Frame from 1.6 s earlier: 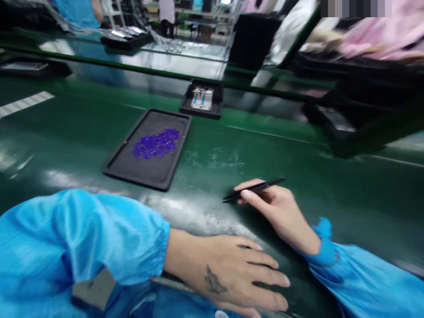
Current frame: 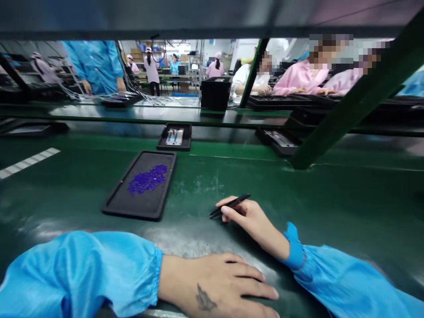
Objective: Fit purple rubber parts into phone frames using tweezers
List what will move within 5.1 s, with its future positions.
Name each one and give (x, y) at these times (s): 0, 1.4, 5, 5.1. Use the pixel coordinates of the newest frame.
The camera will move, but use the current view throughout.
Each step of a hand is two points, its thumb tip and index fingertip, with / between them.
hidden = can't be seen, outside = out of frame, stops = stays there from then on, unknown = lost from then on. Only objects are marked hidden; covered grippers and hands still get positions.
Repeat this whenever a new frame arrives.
black tweezers: (231, 206) (296, 286) hidden (244, 179)
black phone tray: (278, 141) (283, 144) (227, 258) (227, 258)
phone frame with yellow tab: (280, 139) (279, 139) (206, 249) (206, 249)
left hand: outside/(278, 316) (271, 158)/(271, 152) (149, 183)/(148, 186) (147, 183)/(148, 186)
right hand: (220, 205)/(217, 209) (294, 282)/(278, 273) unknown

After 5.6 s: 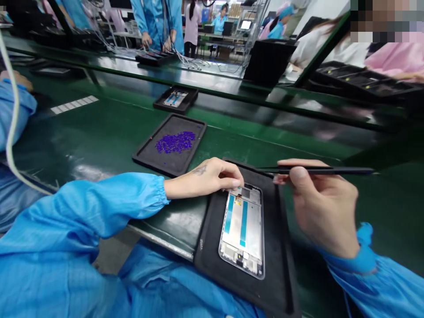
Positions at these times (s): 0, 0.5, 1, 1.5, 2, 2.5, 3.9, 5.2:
black tweezers: (317, 170) (277, 181) (269, 182) (269, 182) (279, 167) (275, 171) (275, 174) (271, 176)
phone frame with yellow tab: (243, 230) (243, 230) (243, 230) (243, 230) (236, 221) (244, 220) (245, 217) (245, 217)
left hand: (242, 183)/(241, 188) (230, 184)/(237, 185) (232, 189)/(236, 190) (232, 188)/(237, 189) (242, 261)/(246, 237) (246, 279)/(250, 246) (249, 294)/(252, 240) (256, 282)/(252, 240)
right hand: (285, 164)/(277, 162) (254, 179)/(249, 179) (249, 182)/(243, 182) (249, 181)/(244, 183) (262, 165)/(261, 170) (260, 168)/(259, 174) (257, 173)/(254, 174) (256, 176)/(251, 176)

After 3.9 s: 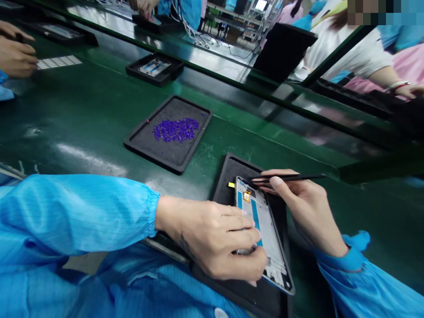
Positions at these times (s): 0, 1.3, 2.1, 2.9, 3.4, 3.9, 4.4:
black tweezers: (286, 178) (282, 181) (286, 179) (283, 182) (292, 178) (346, 182) (311, 259)
black phone tray: (245, 234) (245, 234) (245, 234) (245, 234) (245, 234) (251, 229) (263, 130)
phone frame with yellow tab: (262, 233) (263, 233) (263, 233) (263, 233) (247, 227) (247, 217) (262, 124)
left hand: (254, 314)/(257, 250) (262, 300)/(257, 250) (264, 299)/(259, 248) (262, 301)/(259, 249) (242, 283)/(236, 246) (230, 276)/(219, 259) (248, 147)/(245, 140)
right hand: (268, 175)/(261, 175) (265, 178)/(258, 177) (269, 176)/(261, 173) (266, 179)/(259, 178) (276, 172)/(269, 169) (324, 172)/(308, 166) (292, 243)/(292, 238)

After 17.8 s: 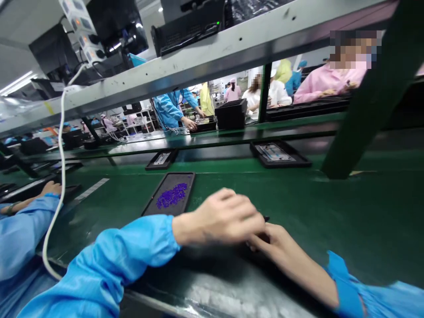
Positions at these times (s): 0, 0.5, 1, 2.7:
black tweezers: (260, 231) (251, 263) (250, 263) hidden
black phone tray: (278, 155) (281, 156) (269, 160) (239, 238)
phone frame on plastic film: (274, 153) (277, 153) (266, 157) (238, 243)
left hand: (256, 224)/(254, 221) (275, 174)/(275, 167) (257, 173)/(257, 167) (173, 202)/(172, 204)
right hand: (238, 229)/(238, 238) (240, 265)/(236, 264) (241, 265)/(236, 263) unknown

